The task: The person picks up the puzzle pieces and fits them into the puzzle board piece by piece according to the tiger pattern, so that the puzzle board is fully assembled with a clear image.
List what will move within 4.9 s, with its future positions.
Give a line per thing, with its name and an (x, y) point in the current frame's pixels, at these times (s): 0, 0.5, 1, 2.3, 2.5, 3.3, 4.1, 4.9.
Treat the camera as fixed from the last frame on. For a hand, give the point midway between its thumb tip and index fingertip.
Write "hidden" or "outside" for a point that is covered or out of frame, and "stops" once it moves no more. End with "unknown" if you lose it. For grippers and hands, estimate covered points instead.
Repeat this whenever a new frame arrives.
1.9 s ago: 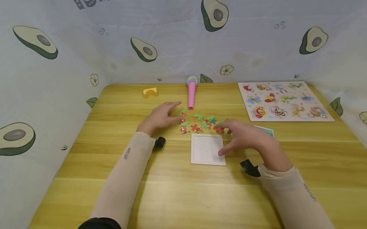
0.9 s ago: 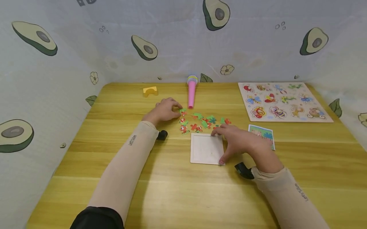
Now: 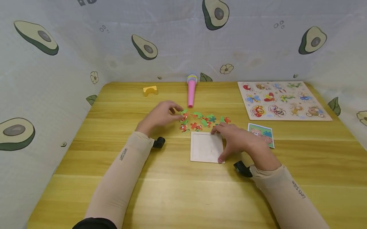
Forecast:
green and orange corner puzzle piece: (184, 113) (194, 127) (199, 136) (198, 139) stops
left hand: (189, 115) (199, 129) (204, 137) (205, 140) (204, 140) (197, 131) (194, 122) (203, 116)

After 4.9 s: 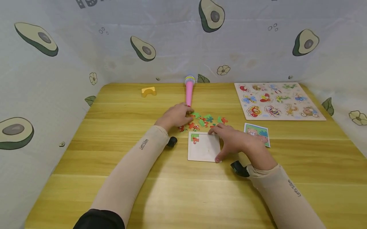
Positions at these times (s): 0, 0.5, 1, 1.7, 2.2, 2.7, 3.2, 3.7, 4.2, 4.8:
mostly green edge puzzle piece: (196, 115) (195, 116) (194, 116) (201, 133) (205, 138) (204, 138) stops
left hand: (200, 116) (200, 117) (198, 119) (204, 136) (209, 140) (202, 134) (200, 140) (199, 140) (199, 140) (194, 133)
right hand: (218, 148) (218, 149) (218, 149) (218, 148) (218, 148) (218, 148) (217, 147) (212, 145) (210, 143) (209, 144)

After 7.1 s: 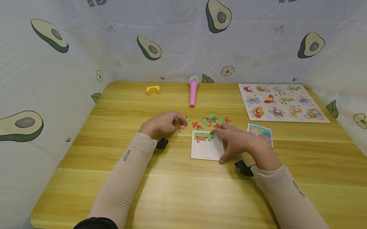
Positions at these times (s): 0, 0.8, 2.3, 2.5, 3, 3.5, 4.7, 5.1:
orange and white tiger face puzzle piece: (182, 127) (182, 127) (198, 140) (200, 142) stops
left hand: (187, 127) (189, 130) (205, 143) (206, 145) (207, 146) (208, 146) (203, 148) (202, 146)

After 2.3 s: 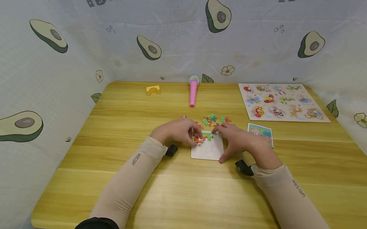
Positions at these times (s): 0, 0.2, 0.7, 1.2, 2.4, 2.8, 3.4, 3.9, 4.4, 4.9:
left hand: (205, 143) (206, 145) (207, 146) (208, 146) (203, 148) (202, 146) (205, 147) (203, 145) (201, 146) (203, 127)

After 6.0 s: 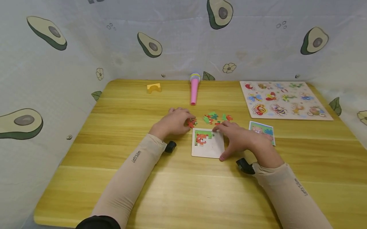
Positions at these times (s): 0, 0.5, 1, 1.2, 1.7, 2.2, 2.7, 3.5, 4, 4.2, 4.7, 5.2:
orange tiger cheek puzzle piece: (192, 123) (190, 120) (203, 136) (204, 139) (205, 141) (207, 141) stops
left hand: (201, 124) (199, 123) (211, 140) (212, 144) (214, 143) (215, 145) (214, 145) (212, 146) (216, 145) (215, 145) (212, 143) (206, 137)

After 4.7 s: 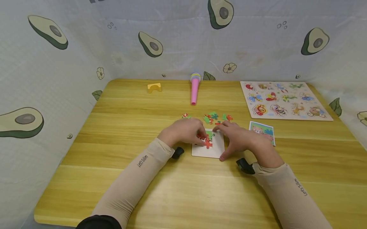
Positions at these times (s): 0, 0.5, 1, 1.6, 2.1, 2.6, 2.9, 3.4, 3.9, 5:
orange and dark green puzzle piece: hidden hidden (220, 125) (220, 125) (220, 125) (220, 125) (220, 125) (221, 128) (218, 137) (216, 142)
left hand: (212, 143) (206, 137) (205, 142) stops
right hand: (222, 146) (223, 145) (231, 138) (239, 126) (231, 125) (230, 127) (232, 126) (232, 128) (228, 138) (223, 145)

